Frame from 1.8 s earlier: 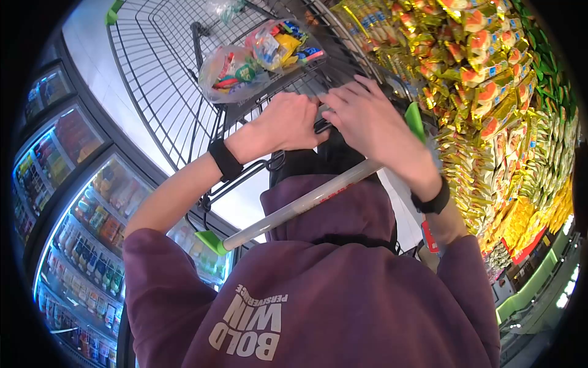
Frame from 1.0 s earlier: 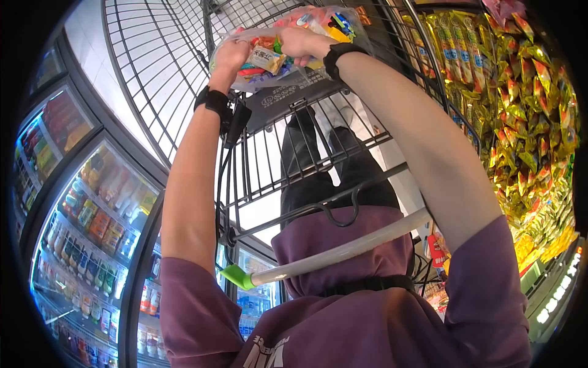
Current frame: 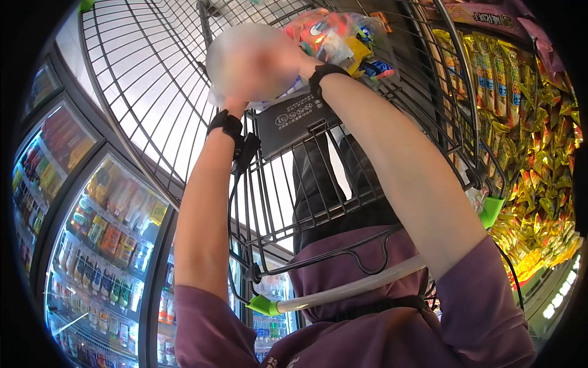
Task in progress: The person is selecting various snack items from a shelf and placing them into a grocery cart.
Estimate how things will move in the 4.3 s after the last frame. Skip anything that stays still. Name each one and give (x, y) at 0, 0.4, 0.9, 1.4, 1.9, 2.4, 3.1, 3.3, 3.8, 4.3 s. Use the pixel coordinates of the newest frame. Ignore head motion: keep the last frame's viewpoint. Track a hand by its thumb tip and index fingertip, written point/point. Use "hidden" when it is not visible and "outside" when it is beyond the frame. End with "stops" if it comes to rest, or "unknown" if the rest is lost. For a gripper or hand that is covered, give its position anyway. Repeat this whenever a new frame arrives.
teal ivo snack packet: hidden hidden hidden (273, 80) (334, 108) (502, 296) (517, 301) (516, 300) (511, 299) (506, 302)
left hand: (264, 68)/(266, 66) (250, 74)/(254, 73) (249, 83)/(249, 83) (268, 88)/(253, 61) (331, 125)/(322, 104) (492, 298)/(507, 267) (508, 309)/(513, 296) (505, 307)/(510, 298) (500, 303)/(507, 297) (495, 304)/(502, 299)
right hand: (271, 62)/(268, 60) (250, 66)/(250, 54) (274, 75)/(271, 71) (260, 77)/(263, 72) (378, 81)/(386, 98) (491, 299)/(498, 277) (522, 304)/(524, 293) (513, 313)/(517, 300) (510, 309)/(513, 298) (513, 305)/(512, 298)

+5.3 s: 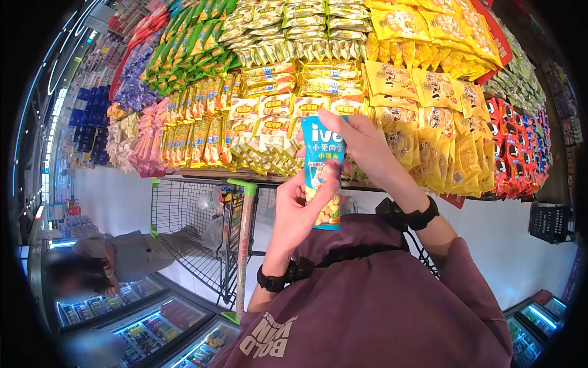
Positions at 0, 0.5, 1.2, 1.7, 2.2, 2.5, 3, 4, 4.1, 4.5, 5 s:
teal ivo snack packet: (323, 170) (322, 178) (300, 167) (321, 168) (278, 161) (277, 169) (302, 163) (304, 169) (306, 171) (301, 179) (301, 164)
left hand: (332, 181)/(336, 175) (331, 196)/(337, 186) (312, 186)/(289, 151) (320, 188)/(314, 177) (298, 170)/(281, 159) (279, 166)/(268, 157) (237, 164)/(249, 170) (292, 182)/(279, 165) (288, 184)/(281, 173) (283, 192)/(278, 184) (292, 168)/(280, 148)
right hand: (323, 108)/(314, 145) (314, 117)/(307, 143) (299, 171)/(308, 141) (313, 140)/(316, 138) (313, 187)/(311, 163) (318, 168)/(312, 157) (349, 132)/(335, 143) (325, 175)/(323, 153) (327, 182)/(325, 163) (332, 196)/(320, 159) (310, 195)/(304, 163)

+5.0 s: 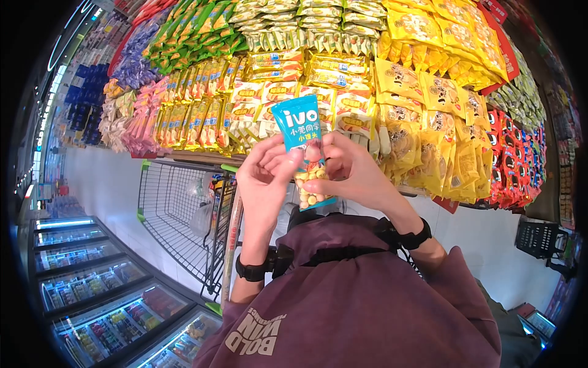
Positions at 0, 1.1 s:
left hand: (297, 154)/(285, 134) (317, 178)/(307, 154)
right hand: (312, 184)/(308, 151) (314, 163)/(320, 143)

